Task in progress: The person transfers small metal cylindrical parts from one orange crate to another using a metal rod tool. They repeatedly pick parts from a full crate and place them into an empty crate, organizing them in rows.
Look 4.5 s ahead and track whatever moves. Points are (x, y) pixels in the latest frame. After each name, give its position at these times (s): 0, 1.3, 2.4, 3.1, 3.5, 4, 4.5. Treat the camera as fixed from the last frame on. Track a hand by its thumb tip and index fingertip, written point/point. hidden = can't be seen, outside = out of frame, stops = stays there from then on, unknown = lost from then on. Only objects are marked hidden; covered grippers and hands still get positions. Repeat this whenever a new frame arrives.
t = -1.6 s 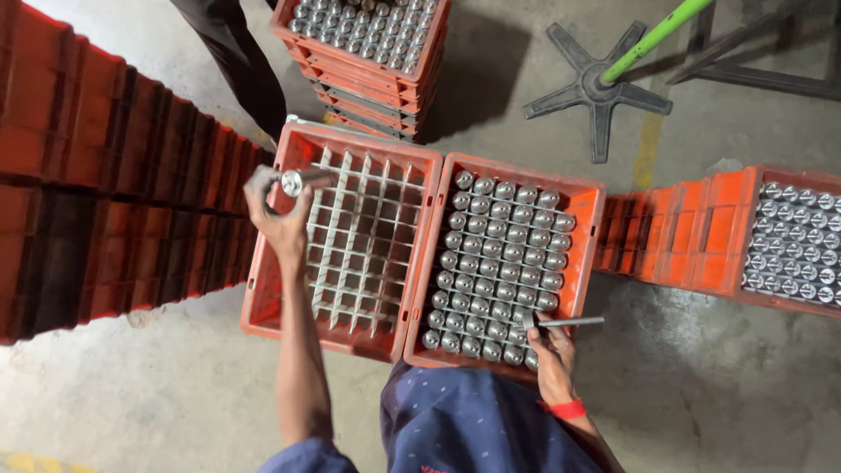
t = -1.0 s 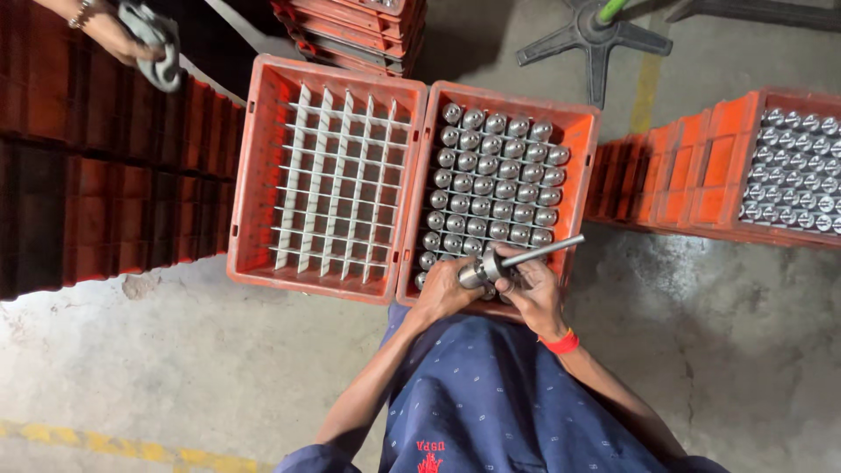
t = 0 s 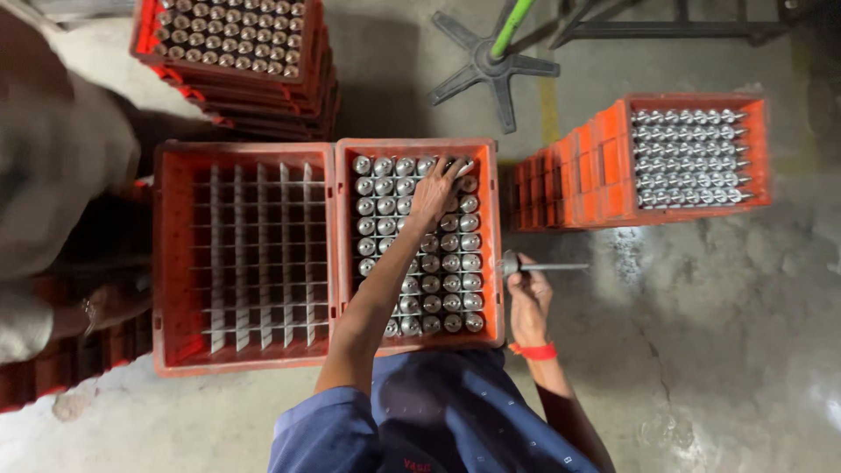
metal rod tool with round head: (536, 267) (471, 327) (441, 341) (466, 330) (565, 277) (558, 268) (573, 258)
orange crate full of metal parts: (419, 244) (418, 236) (418, 235) (430, 240) (472, 285) (476, 293) (493, 303)
small metal cylindrical part: (461, 168) (465, 151) (465, 151) hidden hidden hidden hidden
left hand: (460, 179)/(469, 146) (396, 297)/(384, 294) (391, 316)/(384, 302) (429, 324)/(423, 319) (458, 305)/(441, 279) (393, 283)/(388, 288) (410, 313)/(407, 321)
right hand: (509, 272)/(516, 250) (452, 314)/(446, 340) (425, 330)/(413, 335) (436, 306)/(434, 311) (539, 290)/(537, 294) (539, 285)/(557, 282) (565, 281)/(578, 280)

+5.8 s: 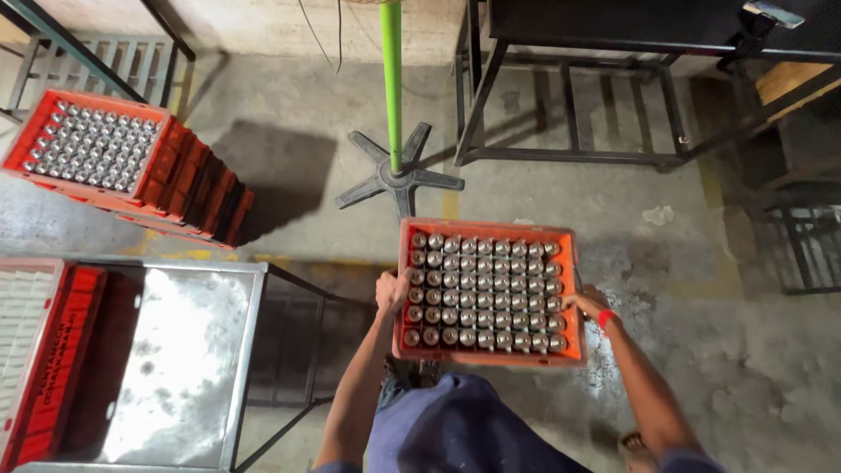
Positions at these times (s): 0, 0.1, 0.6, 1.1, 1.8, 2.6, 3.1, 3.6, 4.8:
metal rod tool with round head: hidden hidden (607, 303) (285, 467) (100, 387) (222, 382) (257, 366) hidden (275, 368)
orange crate full of metal parts: (488, 292) (488, 285) (480, 276) stops
orange crate with empty divider grid: (21, 348) (21, 348) (21, 348) (21, 348) (21, 348) (132, 357) (120, 372) stops
left hand: (416, 260)/(397, 263) (416, 254)/(396, 264) (314, 387)/(323, 381) outside outside outside (119, 450)/(171, 432) (132, 451)/(175, 426) outside/(117, 457)
right hand: (551, 300)/(561, 302) (550, 294)/(561, 293) (582, 280)/(584, 274) (261, 472)/outside (45, 382)/(70, 382) (188, 382)/(214, 391) (227, 351)/(248, 363) (227, 374)/(238, 376) (248, 343)/(254, 351)

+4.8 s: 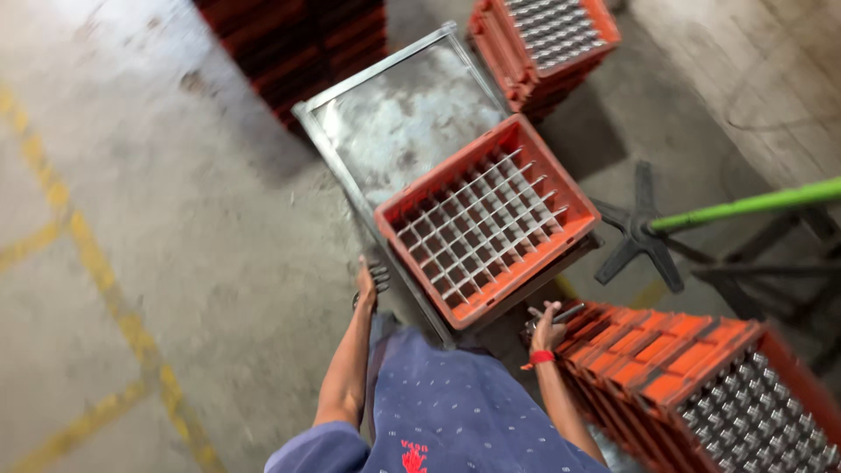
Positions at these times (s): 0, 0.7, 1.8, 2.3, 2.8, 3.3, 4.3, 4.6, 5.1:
metal rod tool with round head: (555, 318) (537, 319) (542, 326) hidden hidden hidden (557, 291) (570, 341) (417, 317)
orange crate with empty divider grid: (486, 221) (502, 239) (500, 247) (496, 253) (496, 253) (496, 253) (484, 255) (507, 241) (507, 241)
left hand: (356, 235)/(385, 246) (362, 166)/(381, 185) (360, 181)/(378, 202) (385, 260)/(426, 286) (404, 263)/(427, 285) (394, 267)/(413, 284) (431, 293)/(400, 284) (366, 294)/(350, 299) (253, 368)/(259, 387)
right hand: (563, 284)/(544, 287) (511, 296)/(520, 311) (514, 301)/(531, 316) (525, 319)/(515, 349) (469, 319)/(473, 323) (454, 332)/(456, 327) (535, 266)/(540, 284) (579, 315)/(557, 307) (412, 296)/(393, 302)

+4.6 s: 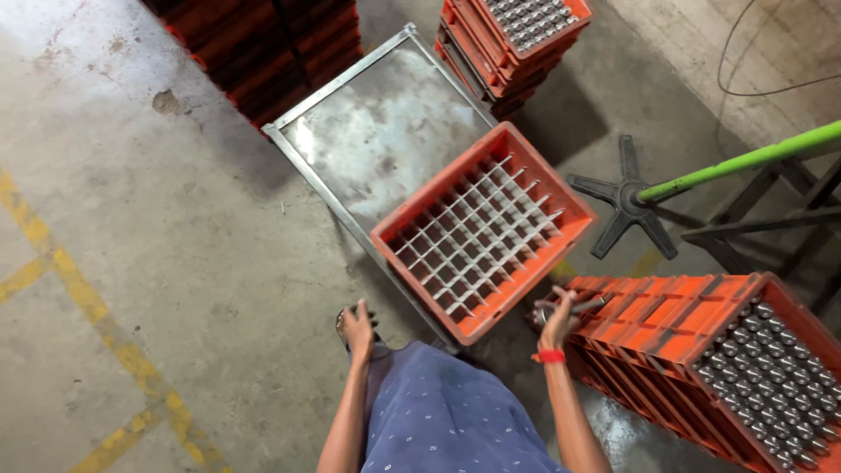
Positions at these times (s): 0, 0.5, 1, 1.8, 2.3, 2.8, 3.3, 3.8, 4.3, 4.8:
metal rod tool with round head: (572, 309) (417, 302) (377, 236) (258, 29) outside (267, 56) (320, 122) (324, 263) (318, 263) (324, 220)
orange crate full of metal parts: hidden hidden hidden outside outside outside outside (282, 124) (365, 144) (395, 130)
left hand: (363, 284)/(347, 293) (253, 374)/(261, 394) (261, 233)/(265, 243) outside outside outside outside (291, 92)/(295, 91) (437, 136)/(446, 130) (479, 151)/(485, 133)
right hand: (578, 281)/(555, 277) (410, 280)/(392, 290) (366, 218)/(351, 231) outside/(242, 6) outside (247, 47)/(258, 50) (291, 116)/(292, 122) (312, 236)/(329, 242) (322, 235)/(314, 239) (337, 192)/(333, 195)

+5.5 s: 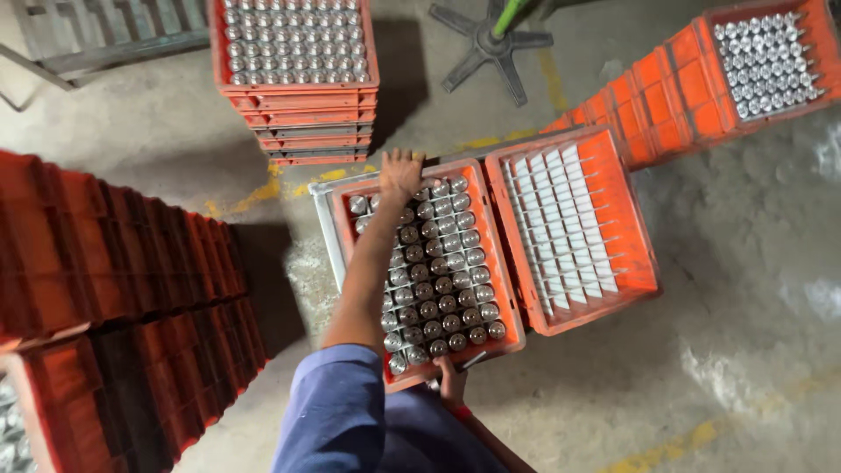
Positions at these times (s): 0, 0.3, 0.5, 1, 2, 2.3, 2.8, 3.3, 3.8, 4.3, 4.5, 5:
metal rod tool with round head: (463, 367) (457, 357) (462, 360) (606, 192) (588, 193) (590, 191) (591, 193) (583, 191) (585, 191) (596, 195) (610, 200) (572, 299)
orange crate with empty divider grid: (573, 230) (573, 230) (573, 230) (573, 230) (542, 227) (540, 226) (540, 225) (536, 223) (535, 223) (539, 221) (545, 223) (556, 228)
left hand: (442, 183)/(423, 150) (424, 258)/(402, 232) (347, 314)/(323, 304) (337, 313)/(311, 322) (338, 313)/(321, 322) (344, 314)/(333, 328) (355, 313)/(333, 321) (466, 286)/(431, 268) (453, 279)/(435, 276) (454, 280)/(441, 287) (468, 290)/(455, 288) (465, 334)/(474, 309)
right hand: (435, 337)/(432, 342) (434, 333)/(424, 350) (441, 342)/(432, 373) (590, 169)/(574, 181) (567, 212)/(566, 197) (571, 211)/(570, 203) (572, 210)/(570, 198) (563, 207)/(564, 200) (567, 205)/(568, 193) (573, 206)/(576, 193) (594, 192)/(603, 180) (577, 280)/(553, 289)

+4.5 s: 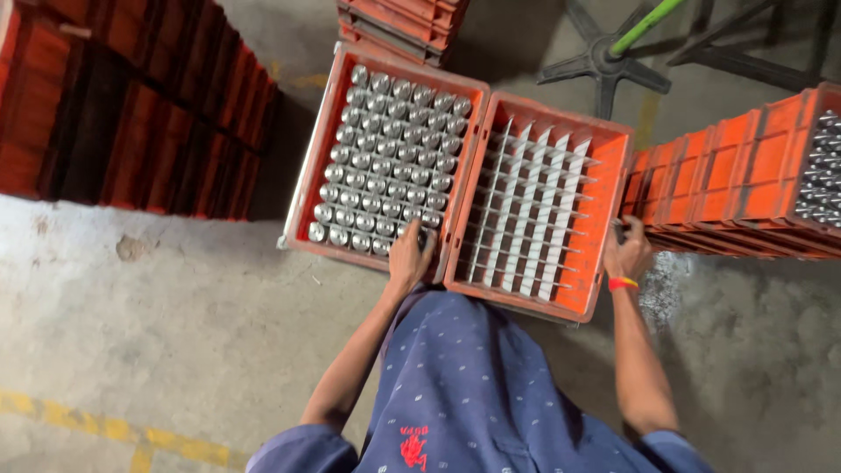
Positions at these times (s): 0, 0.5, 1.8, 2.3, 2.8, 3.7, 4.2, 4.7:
metal rod tool with round head: (622, 231) (525, 299) (540, 280) (551, 264) (527, 273) (532, 238) (523, 225) (491, 211)
small metal cylindrical part: hidden (425, 272) (492, 296) (446, 278) (449, 277) hidden hidden hidden
small metal cylindrical part: hidden hidden (390, 260) (390, 260) (393, 250) (453, 244) (435, 249) (405, 244)
left hand: (435, 234)/(426, 228) (412, 278)/(434, 261) (501, 309)/(499, 283) (446, 295)/(453, 276) (396, 263)/(403, 238) (470, 256)/(458, 241) (460, 258)/(447, 248) (431, 254)/(421, 237)
right hand: (610, 213)/(627, 209) (540, 284)/(513, 280) (520, 304)/(516, 269) (529, 274)/(530, 259) (507, 282)/(510, 267) (515, 251)/(512, 233) (500, 228)/(499, 216) (471, 215)/(469, 206)

